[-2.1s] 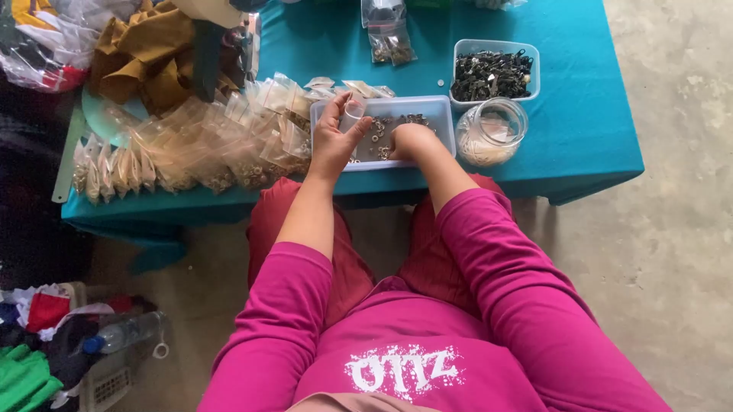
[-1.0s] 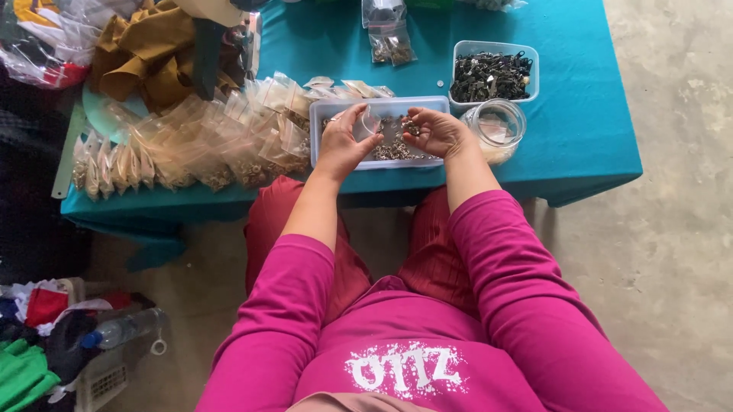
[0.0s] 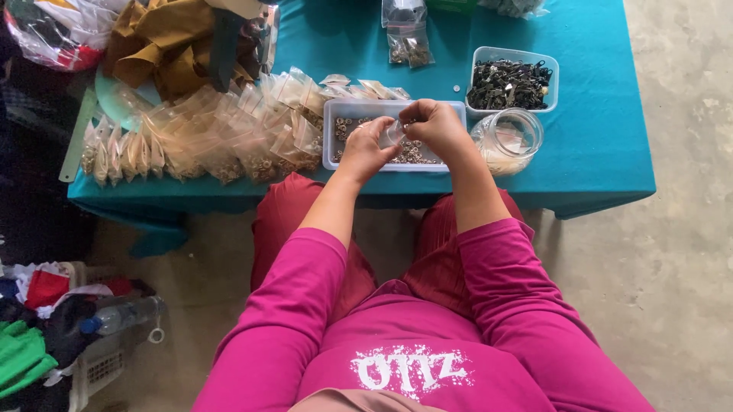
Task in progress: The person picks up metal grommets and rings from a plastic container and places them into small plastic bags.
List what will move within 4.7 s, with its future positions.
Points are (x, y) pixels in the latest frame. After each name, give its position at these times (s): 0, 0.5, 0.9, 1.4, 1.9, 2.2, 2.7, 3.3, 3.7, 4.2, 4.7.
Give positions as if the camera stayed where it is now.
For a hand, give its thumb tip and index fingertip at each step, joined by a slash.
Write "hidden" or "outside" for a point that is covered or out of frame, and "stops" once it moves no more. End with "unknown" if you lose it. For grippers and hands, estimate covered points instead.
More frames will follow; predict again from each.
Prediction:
small clear zip bag: (392, 134) (392, 134) (394, 132) (393, 132) (393, 132) (392, 130) (368, 111) (368, 110) (370, 110) (373, 116) (386, 127)
handful of metal grommets: hidden hidden hidden hidden hidden hidden hidden hidden hidden (398, 134) (410, 121)
left hand: (400, 147)/(395, 121) (402, 146)/(395, 123) (402, 146)/(395, 122) (402, 145)/(395, 122) (401, 145)/(394, 121) (401, 143)/(393, 121) (384, 115)/(368, 95) (385, 114)/(368, 94) (388, 117)/(370, 97) (389, 124)/(372, 103) (396, 142)/(386, 116)
right hand: (407, 134)/(398, 115) (408, 127)/(398, 117) (406, 122)/(396, 114) (406, 121)/(396, 114) (412, 121)/(390, 111) (409, 115)/(392, 103) (411, 136)/(403, 127) (398, 154)/(413, 150) (394, 161)/(392, 159) (402, 136)/(396, 124) (414, 123)/(411, 103)

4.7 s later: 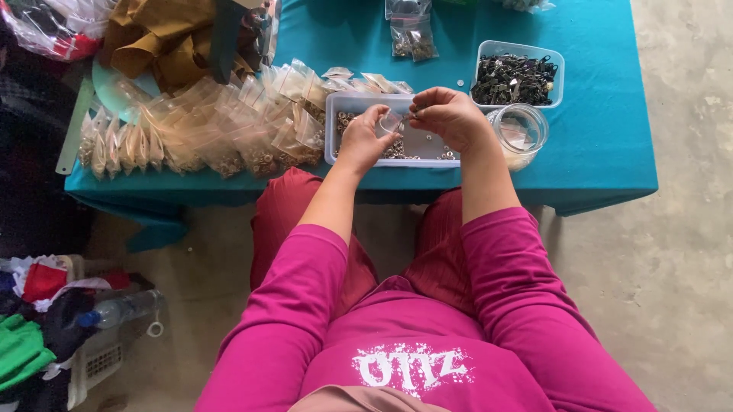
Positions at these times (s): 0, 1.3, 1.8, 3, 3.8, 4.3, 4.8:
small clear zip bag: (389, 121) (392, 126) (393, 125) (392, 121) (372, 102) (372, 103) (380, 119)
left hand: (399, 137)/(389, 110) (402, 137)/(394, 116) (402, 138)/(394, 116) (400, 133)/(392, 112) (388, 108)/(372, 88) (389, 109)/(372, 89) (391, 128)/(381, 107)
right hand: (418, 118)/(415, 97) (406, 117)/(394, 111) (405, 116)/(393, 109) (426, 100)/(408, 93) (385, 147)/(382, 139) (393, 157)/(396, 152) (406, 146)/(395, 136)

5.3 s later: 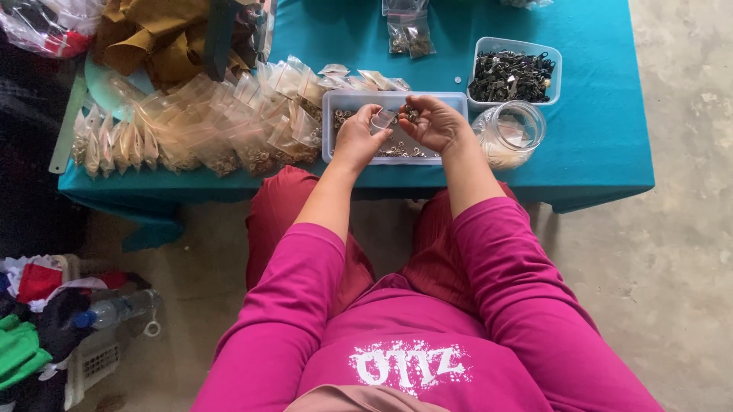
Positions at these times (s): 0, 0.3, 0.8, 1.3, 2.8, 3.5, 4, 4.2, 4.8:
small clear zip bag: (381, 119) (383, 119) (390, 127) (390, 127) (390, 126) (390, 125) (390, 125) (384, 117) (369, 105)
left hand: (390, 133)/(382, 111) (391, 134)/(382, 112) (399, 141)/(393, 117) (398, 140)/(393, 116) (400, 138)/(394, 118) (398, 138)/(394, 117) (399, 137)/(393, 116) (394, 126)/(388, 106) (386, 112)/(371, 92)
right hand: (409, 100)/(405, 96) (405, 114)/(399, 96) (406, 122)/(396, 111) (405, 121)/(392, 112) (401, 120)/(392, 113) (404, 115)/(391, 108) (403, 110)/(388, 106) (416, 108)/(404, 104) (392, 156)/(392, 149)

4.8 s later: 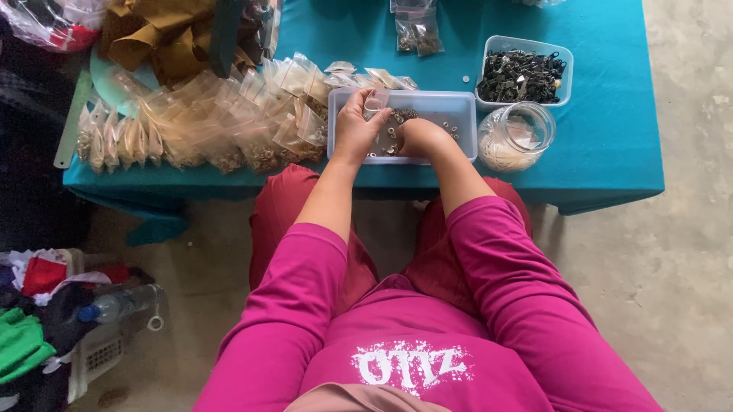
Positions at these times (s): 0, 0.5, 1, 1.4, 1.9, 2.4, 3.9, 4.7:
small clear zip bag: (374, 103) (387, 113) (392, 117) (391, 118) (391, 120) (392, 120) (401, 111) (389, 67)
left hand: (391, 111)/(377, 90) (399, 124)/(390, 101) (404, 131)/(398, 105) (403, 132)/(397, 105) (402, 132)/(397, 107) (403, 132)/(399, 107) (416, 133)/(414, 127) (358, 87)/(338, 63)
right hand: (397, 155)/(397, 148) (418, 114)/(412, 99) (407, 108)/(399, 97) (409, 112)/(398, 102) (409, 115)/(399, 106) (410, 108)/(396, 107) (410, 97)/(410, 100) (404, 57)/(403, 54)

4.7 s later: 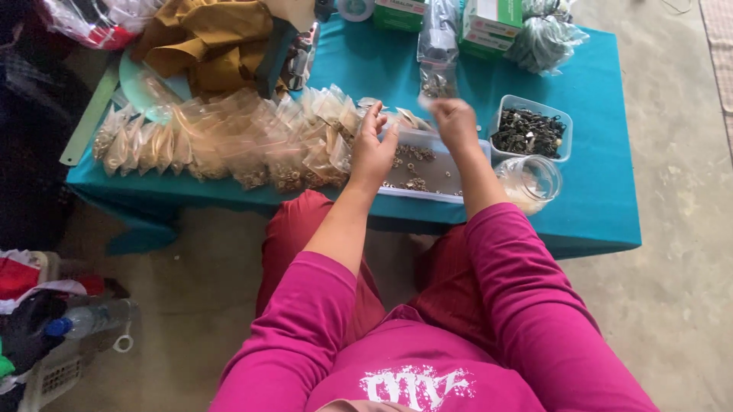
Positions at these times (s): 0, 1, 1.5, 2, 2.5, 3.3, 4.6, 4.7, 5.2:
small clear zip bag: hidden hidden hidden (550, 189) (450, 248) (422, 273) (433, 308) (437, 300) (418, 188)
left hand: (397, 127)/(380, 103) (401, 170)/(394, 146) (406, 229)/(411, 206) (427, 235)/(433, 214) (441, 252)/(448, 253) (425, 265)/(416, 265) (435, 329)/(440, 318) (440, 321)/(445, 309) (432, 182)/(430, 154)
right hand: (432, 105)/(431, 102) (528, 182)/(519, 177) (504, 171)/(509, 162) (567, 195)/(560, 194) (458, 253)/(445, 242) (438, 275)/(435, 266) (438, 327)/(429, 323) (441, 316)/(435, 317) (475, 159)/(468, 153)

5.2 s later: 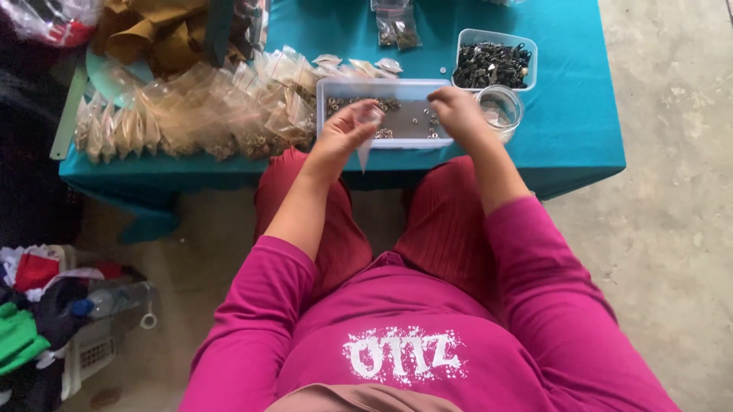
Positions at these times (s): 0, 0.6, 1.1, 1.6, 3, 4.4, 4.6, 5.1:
small clear zip bag: (366, 135) (335, 107) (327, 104) (327, 105) (335, 106) (370, 108) stops
left hand: (378, 127)/(374, 100) (343, 97)/(331, 78) (330, 90)/(315, 74) (326, 91)/(314, 74) (344, 96)/(328, 75) (383, 119)/(369, 90) stops
right hand: (433, 103)/(426, 97) (391, 133)/(392, 133) (373, 116)/(371, 113) (339, 131)/(339, 128) (376, 110)/(380, 111) (396, 115)/(394, 103) (400, 107)/(398, 99) (397, 103)/(402, 92)

